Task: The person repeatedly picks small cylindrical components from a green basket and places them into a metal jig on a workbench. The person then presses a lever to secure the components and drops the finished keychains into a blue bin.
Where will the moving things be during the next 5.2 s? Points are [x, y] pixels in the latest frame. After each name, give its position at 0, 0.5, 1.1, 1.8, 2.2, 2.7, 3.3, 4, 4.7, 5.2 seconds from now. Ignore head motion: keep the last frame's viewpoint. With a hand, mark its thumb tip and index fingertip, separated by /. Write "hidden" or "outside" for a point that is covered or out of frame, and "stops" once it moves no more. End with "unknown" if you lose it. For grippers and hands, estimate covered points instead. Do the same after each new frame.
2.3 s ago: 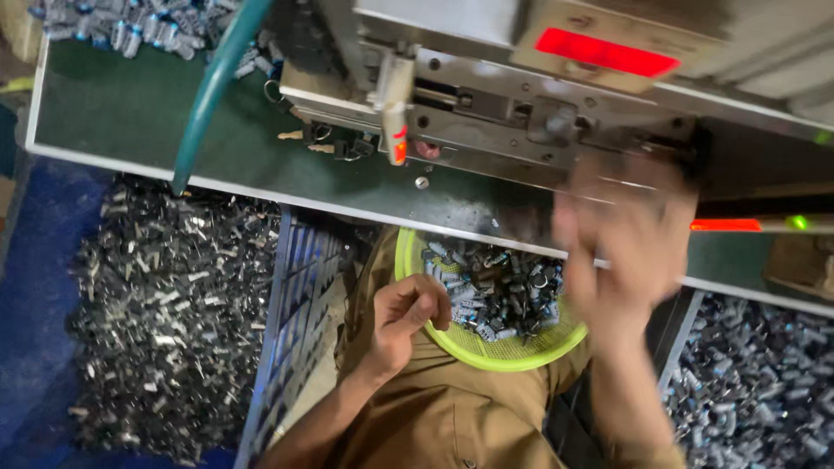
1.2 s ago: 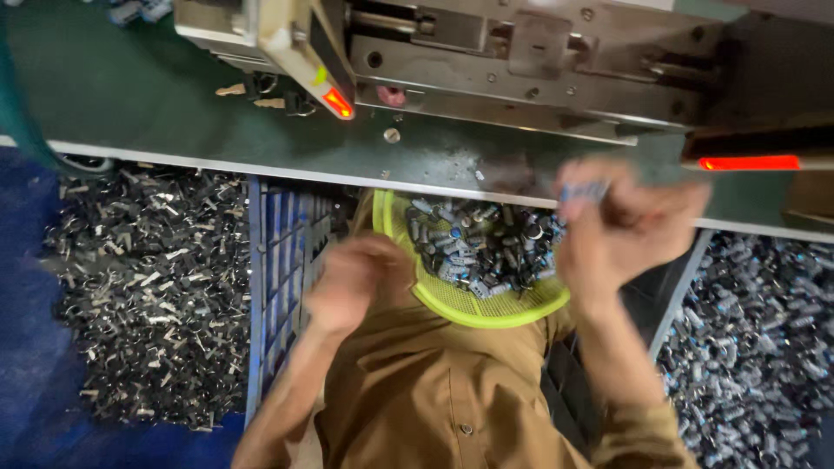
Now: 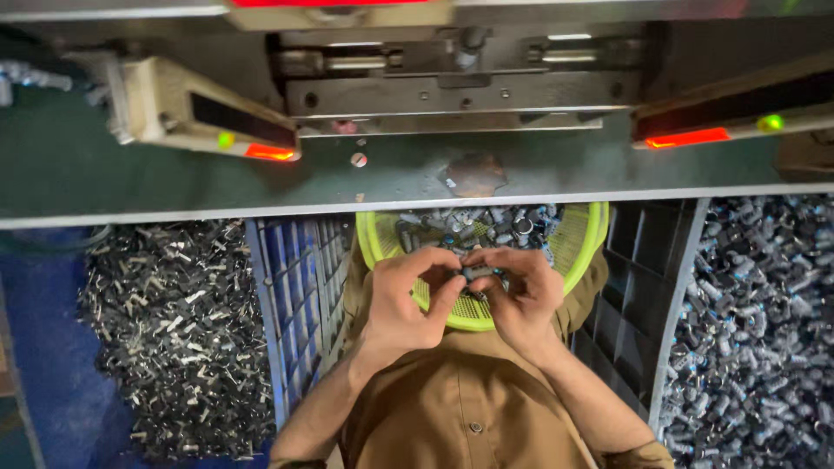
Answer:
small grey lock cylinder with blue end: [477, 272] [506, 146] [449, 58] [449, 58] hidden hidden hidden hidden hidden hidden
small grey lock cylinder with blue end: hidden hidden hidden [485, 284] [516, 229] [500, 37] [485, 53] hidden hidden hidden
small grey lock cylinder with blue end: hidden hidden hidden hidden hidden hidden [454, 268] [522, 141] [444, 62] [444, 62]
black-headed keys on a ring: hidden hidden hidden [465, 288] [431, 305] [393, 274] [411, 277] hidden hidden hidden
left hand: [457, 284]/[451, 268] [447, 291]/[445, 286] [488, 257]/[488, 239] [476, 291]/[477, 281] [425, 305]/[442, 277] [429, 284]/[421, 270] [438, 279]/[429, 266] [470, 300]/[466, 289] [476, 299]/[471, 282] [472, 282]/[456, 268]
right hand: [484, 274]/[498, 262] [510, 157]/[513, 133] [515, 194]/[501, 175] [496, 282]/[510, 279] [516, 230]/[526, 213] [499, 34]/[495, 30] [473, 268]/[471, 256] [523, 152]/[544, 138] [496, 229]/[485, 220] [494, 280]/[503, 264]

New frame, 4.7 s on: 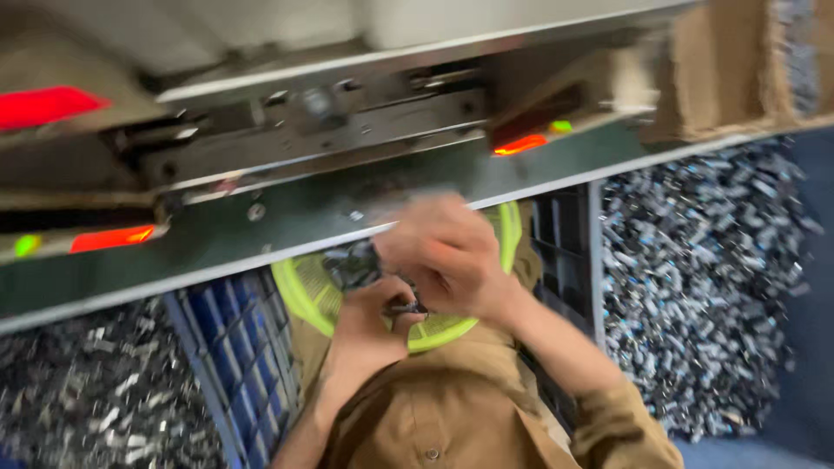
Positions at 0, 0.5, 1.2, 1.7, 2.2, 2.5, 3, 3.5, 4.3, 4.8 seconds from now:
small grey lock cylinder with blue end: hidden hidden [408, 294] [406, 274] [330, 86] [318, 85] [316, 100] [316, 100] hidden hidden
small grey lock cylinder with blue end: hidden hidden hidden hidden hidden hidden [426, 297] [416, 288] [393, 112] [337, 70]
black-headed keys on a ring: [404, 309] [391, 300] [379, 299] hidden hidden hidden hidden hidden hidden hidden
black-headed keys on a ring: hidden hidden hidden hidden hidden hidden [391, 297] [384, 302] [356, 299] [337, 290]
left hand: [415, 317]/[407, 302] [399, 304]/[380, 294] [384, 300]/[374, 288] [269, 381]/[242, 372] [385, 296]/[379, 276] [410, 236]/[406, 220] [408, 302]/[402, 284] [399, 303]/[393, 295] [364, 301]/[359, 291] [361, 293]/[355, 280]
right hand: [404, 250]/[388, 244] [427, 295]/[431, 277] [408, 296]/[415, 275] [408, 267]/[422, 256] [361, 90]/[327, 66] [384, 131]/[346, 118] [420, 312]/[424, 274] [426, 287]/[437, 270] [393, 131]/[411, 75] [368, 69]/[366, 58]

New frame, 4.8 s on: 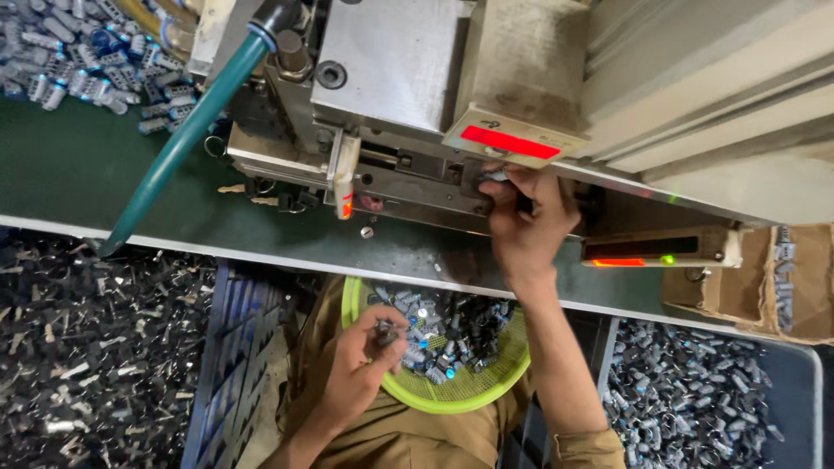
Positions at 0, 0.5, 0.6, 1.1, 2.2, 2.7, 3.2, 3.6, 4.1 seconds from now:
small grey lock cylinder with blue end: hidden hidden [427, 328] [442, 329] [481, 187] [481, 187] hidden hidden hidden
small grey lock cylinder with blue end: hidden hidden hidden hidden hidden [451, 356] [462, 340] [490, 209] [477, 177]
left hand: [404, 343]/[403, 330] [404, 324]/[406, 317] [412, 336]/[404, 320] [414, 354]/[423, 339] [429, 312]/[437, 301] [441, 369]/[442, 349] [427, 376]/[449, 366] [414, 346]/[417, 345] [410, 336]/[416, 352]
right hand: [504, 182]/[514, 176] [437, 320]/[443, 297] [433, 333]/[433, 323] [433, 335]/[447, 325] [503, 273]/[497, 255] [461, 366]/[461, 350] [465, 343]/[478, 337] [501, 222]/[503, 210] [487, 184]/[483, 181]

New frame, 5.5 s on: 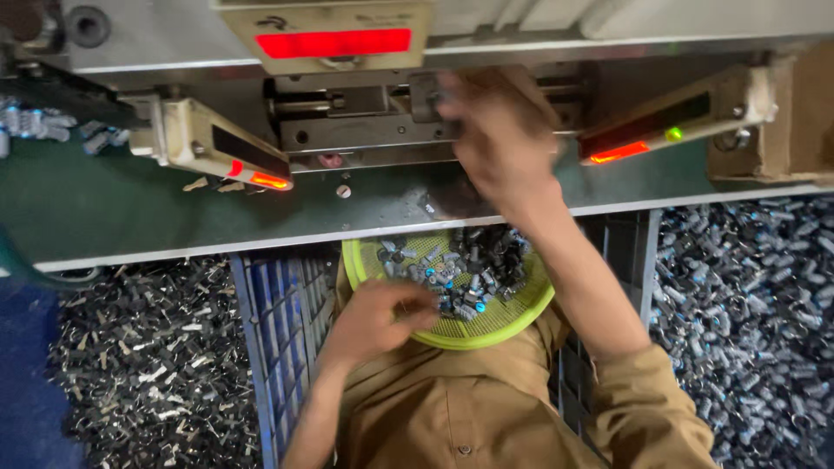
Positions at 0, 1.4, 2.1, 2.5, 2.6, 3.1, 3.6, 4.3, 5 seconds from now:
small grey lock cylinder with blue end: [440, 98] [403, 104] hidden hidden hidden hidden hidden hidden hidden
small grey lock cylinder with blue end: hidden hidden [465, 294] [468, 295] [483, 273] [459, 114] [429, 86] [429, 86] hidden
small grey lock cylinder with blue end: hidden hidden hidden hidden hidden hidden hidden [464, 282] [517, 174]
black-headed keys on a ring: hidden hidden [437, 296] [428, 300] [426, 314] hidden hidden hidden hidden
black-headed keys on a ring: hidden hidden hidden hidden hidden hidden [381, 303] [401, 319] hidden
left hand: [433, 317]/[423, 297] [463, 281]/[467, 255] [459, 301]/[448, 285] [454, 300]/[446, 296] [446, 310]/[440, 307] [417, 287]/[424, 290] [402, 303]/[403, 305] [417, 316]/[417, 311] [440, 290]/[425, 261]
right hand: [476, 105]/[469, 93] [487, 275]/[479, 252] [485, 299]/[491, 284] [475, 291]/[494, 283] [485, 275]/[498, 270] [474, 133]/[470, 113] [446, 258]/[444, 225] [466, 280]/[479, 270] [506, 186]/[531, 152]

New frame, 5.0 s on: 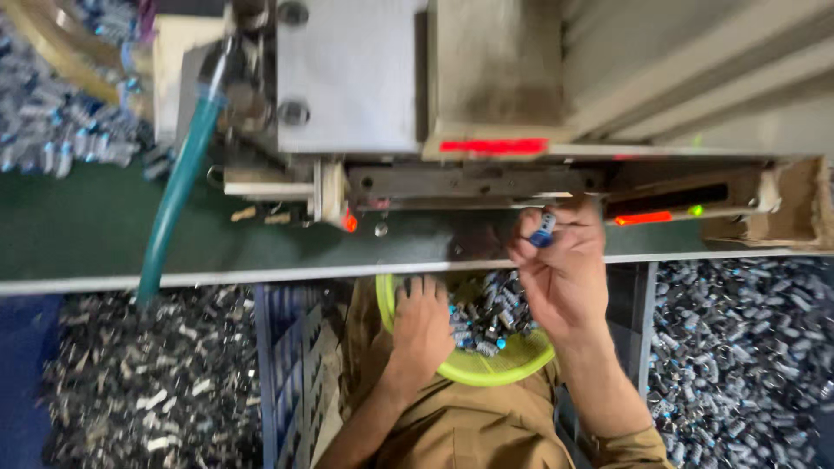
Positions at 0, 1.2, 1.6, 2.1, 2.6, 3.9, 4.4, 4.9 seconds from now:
small grey lock cylinder with blue end: [543, 229] hidden [466, 129] hidden hidden hidden hidden hidden
small grey lock cylinder with blue end: hidden hidden hidden [465, 304] [495, 296] hidden hidden hidden
small grey lock cylinder with blue end: hidden hidden hidden hidden hidden [450, 315] [465, 319] [500, 263]
black-headed keys on a ring: hidden hidden hidden [442, 311] [466, 374] hidden hidden hidden
black-headed keys on a ring: hidden hidden hidden hidden hidden [424, 314] [439, 330] hidden
left hand: [451, 327]/[437, 298] [435, 296]/[444, 275] [447, 300]/[453, 274] [459, 319]/[454, 297] [453, 359]/[462, 343] [440, 325]/[421, 286] [451, 339]/[450, 307] [461, 391]/[463, 346]
right hand: [536, 240]/[559, 212] [526, 324]/[517, 317] [494, 322]/[498, 301] [474, 305]/[471, 297] [494, 296]/[499, 287] [463, 315]/[463, 301] [461, 316]/[482, 309] [496, 264]/[519, 252]

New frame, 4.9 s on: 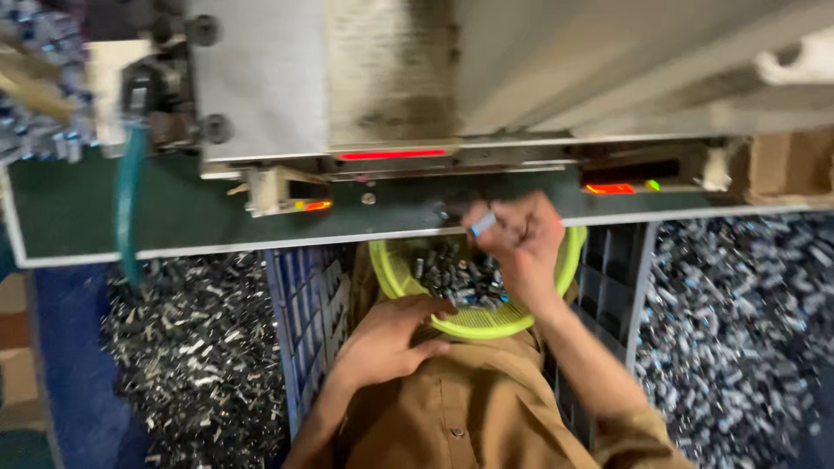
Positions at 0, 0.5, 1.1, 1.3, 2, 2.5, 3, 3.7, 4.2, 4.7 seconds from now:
small grey lock cylinder with blue end: hidden hidden [486, 278] [486, 276] [495, 253] hidden hidden hidden hidden hidden
small grey lock cylinder with blue end: hidden hidden hidden hidden hidden hidden hidden hidden [490, 294] [506, 274]
black-headed keys on a ring: hidden hidden [459, 286] [456, 278] [187, 436] hidden hidden hidden hidden hidden
left hand: [446, 345]/[449, 304] [499, 265]/[495, 253] [471, 286]/[467, 270] [471, 289]/[461, 272] [319, 390]/[320, 360] [475, 249]/[477, 235] [498, 249]/[517, 226] [483, 237]/[483, 208] [475, 304]/[472, 284] [492, 306]/[487, 297]
right hand: [479, 225]/[501, 213] [468, 147]/[458, 132] [490, 280]/[491, 267] [488, 278]/[494, 265] [489, 258]/[508, 238] [482, 131]/[471, 122] [504, 203]/[501, 198] [489, 226]/[495, 212] [503, 297]/[494, 281] [500, 280]/[516, 269]

